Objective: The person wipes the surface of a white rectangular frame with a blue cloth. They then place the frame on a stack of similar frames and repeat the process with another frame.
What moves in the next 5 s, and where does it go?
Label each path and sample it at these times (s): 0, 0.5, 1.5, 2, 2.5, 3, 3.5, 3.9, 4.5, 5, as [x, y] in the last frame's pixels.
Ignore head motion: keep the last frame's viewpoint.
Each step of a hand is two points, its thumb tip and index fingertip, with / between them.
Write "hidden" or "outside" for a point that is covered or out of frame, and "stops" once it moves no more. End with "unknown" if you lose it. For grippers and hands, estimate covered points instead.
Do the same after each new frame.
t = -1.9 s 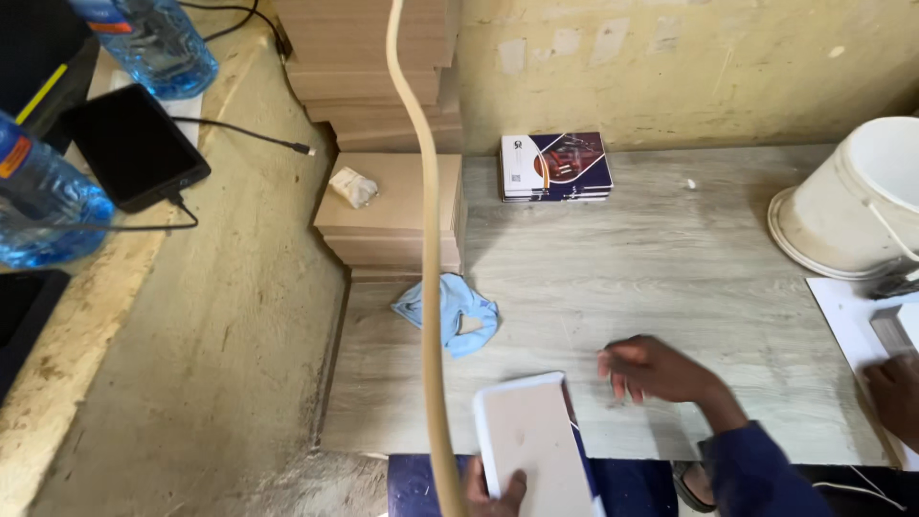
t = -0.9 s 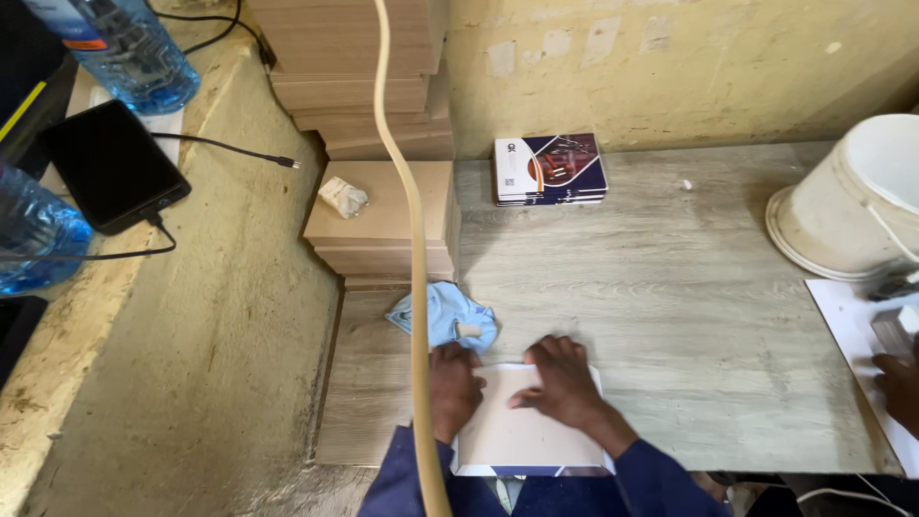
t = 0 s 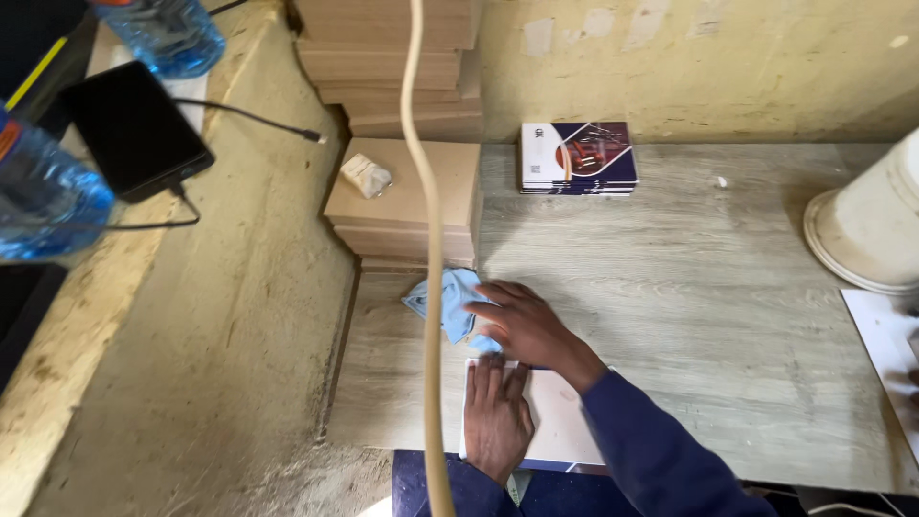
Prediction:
cardboard panel with navy and white paper edges: [538, 416] [544, 419] [544, 443] [526, 425] [527, 444] [537, 456] [544, 452] [550, 455] [553, 421] [551, 426]
light blue cloth: [457, 306] [562, 339] [507, 290] stops
left hand: [520, 410]/[525, 367] [518, 413]/[524, 377] [522, 477]/[520, 500] [476, 368]/[476, 389] [482, 389]/[468, 416] [490, 396]/[495, 404] [489, 400]/[487, 388] [496, 409]/[496, 403] [498, 357]/[503, 355] [528, 388]/[524, 351]
right hand: [490, 343]/[476, 329] [578, 371]/[589, 382] [546, 383]/[571, 396] [574, 397]/[576, 412] [575, 386]/[575, 375] [589, 390]/[581, 384] [591, 388]/[585, 384] [606, 393]/[601, 390] [578, 347]/[571, 344] [555, 387]/[563, 390]

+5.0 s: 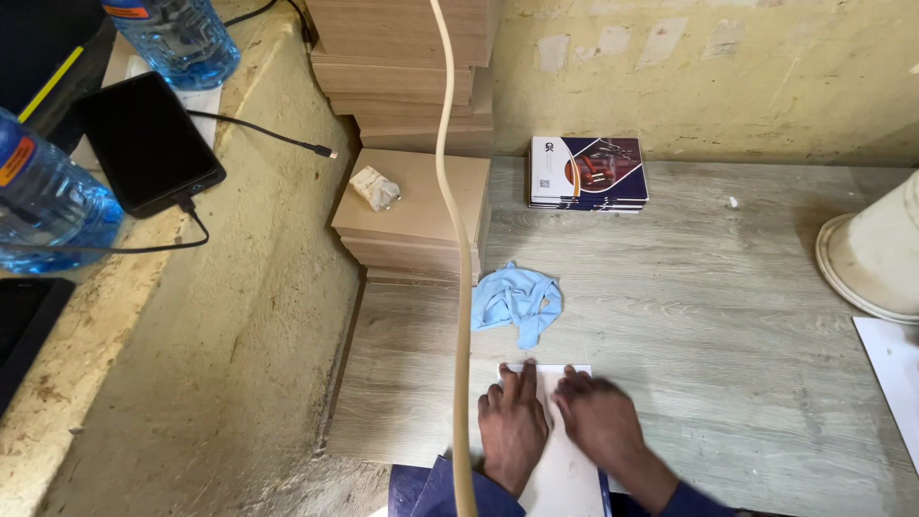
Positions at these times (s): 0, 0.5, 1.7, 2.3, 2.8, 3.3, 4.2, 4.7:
cardboard panel with navy and white paper edges: [553, 445] [553, 442] [552, 463] [541, 466] [542, 471] [534, 477] [557, 486] [556, 484]
light blue cloth: [515, 300] [605, 344] [522, 310] stops
left hand: [531, 405]/[529, 367] [530, 401]/[529, 369] [540, 498]/[527, 482] [491, 440]/[504, 461] [501, 432]/[496, 437] [487, 429]/[484, 424] [507, 429]/[504, 462] [507, 429]/[512, 415]
right hand: [559, 405]/[567, 408] [592, 371]/[592, 381] [581, 452]/[611, 457] [596, 425]/[592, 402] [594, 427]/[598, 409] [587, 423]/[585, 447] [618, 420]/[615, 438] [617, 446]/[614, 465]

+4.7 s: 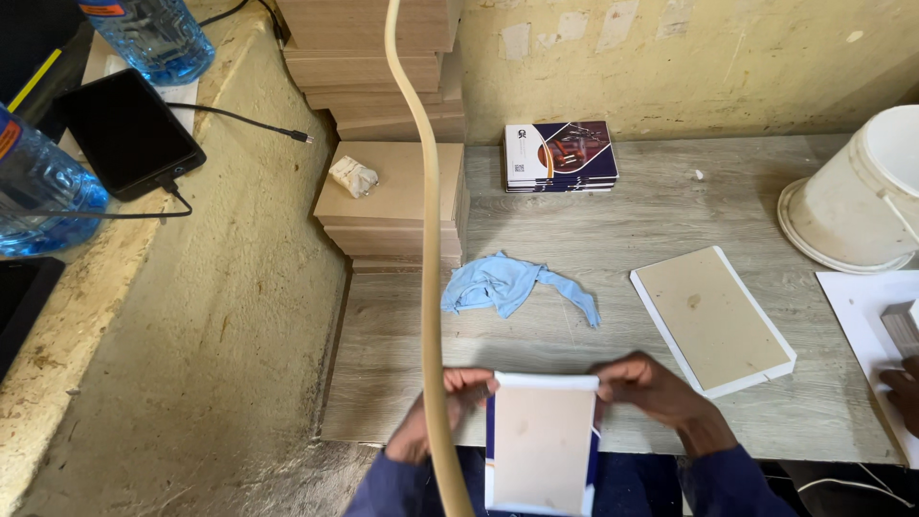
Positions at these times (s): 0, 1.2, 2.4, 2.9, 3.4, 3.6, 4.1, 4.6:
cardboard panel with navy and white paper edges: [543, 444] [529, 421] [593, 434] [556, 152] stops
cardboard panel with navy and white paper edges: [712, 320] [712, 320] [712, 320] [712, 320] [712, 320] [712, 320] [723, 322] [527, 463]
light blue cloth: [501, 284] [531, 331] [443, 305] stops
left hand: [494, 398]/[498, 384] [512, 384]/[511, 364] [505, 416]/[510, 385] [472, 388]/[466, 385] [616, 408]/[618, 399] [732, 418]/[733, 415] [736, 394]/[732, 402] [481, 459]/[501, 408]
right hand: [597, 401]/[596, 421] [556, 356]/[559, 366] [676, 455]/[631, 429] [553, 169]/[551, 185] [656, 305]/[651, 329] [837, 401]/[820, 419] [799, 363]/[792, 378] [583, 432]/[566, 434]

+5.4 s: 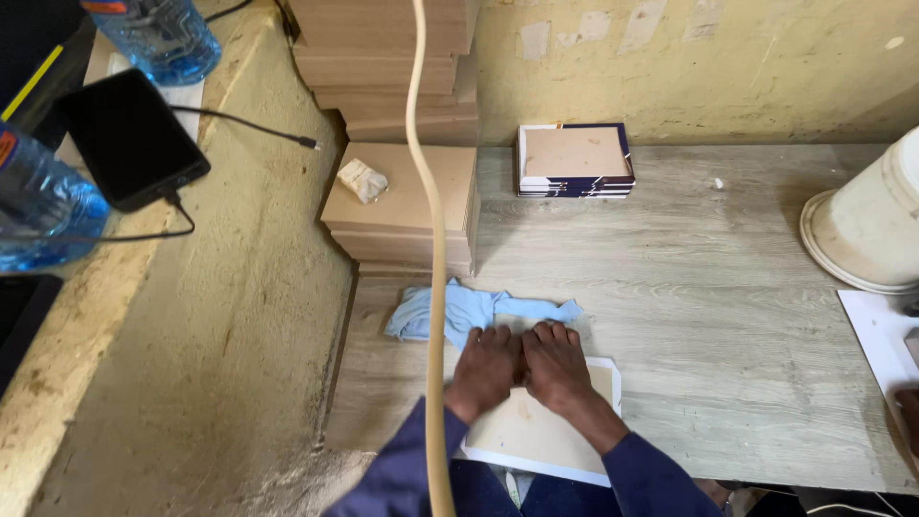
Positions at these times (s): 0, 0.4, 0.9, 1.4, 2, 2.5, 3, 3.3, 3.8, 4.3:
cardboard panel with navy and white paper edges: [543, 414] [535, 410] [539, 410] [540, 414] [541, 413] [540, 413] [542, 417] [547, 411] [552, 479] [550, 418]
light blue cloth: [458, 312] [458, 312] [458, 312] [541, 335] [523, 325] [520, 331] [463, 331] [474, 295] stops
left hand: [520, 385]/[514, 357] [528, 393]/[525, 356] [524, 389]/[528, 354] [527, 393]/[533, 361] [528, 395]/[533, 360] [530, 394]/[532, 374] [538, 391]/[538, 380] [579, 486]/[569, 506] [509, 516]/[508, 485] [503, 394]/[501, 377]
right hand: [519, 380]/[527, 359] [533, 401]/[527, 375] [544, 381]/[543, 373] [592, 369]/[594, 379] [573, 359]/[570, 369] [593, 370]/[586, 377] [494, 352]/[500, 346] [563, 332]/[569, 318] [578, 404]/[546, 377] [587, 397]/[589, 382]

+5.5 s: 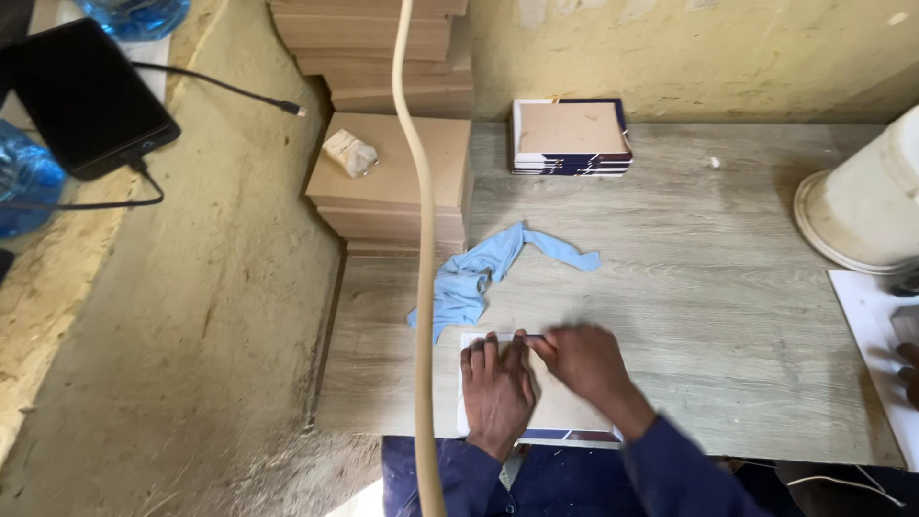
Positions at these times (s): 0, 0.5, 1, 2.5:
cardboard panel with navy and white paper edges: [540, 389] [535, 392] [534, 393] [544, 448]
light blue cloth: [471, 277] [562, 302] [550, 296] [477, 271]
left hand: [522, 379]/[517, 344] [512, 382]/[513, 348] [514, 377]/[513, 352] [494, 402]/[497, 390]
right hand: [532, 355]/[549, 371] [575, 354]/[580, 360] [560, 351]/[561, 354] [594, 393]/[592, 376]

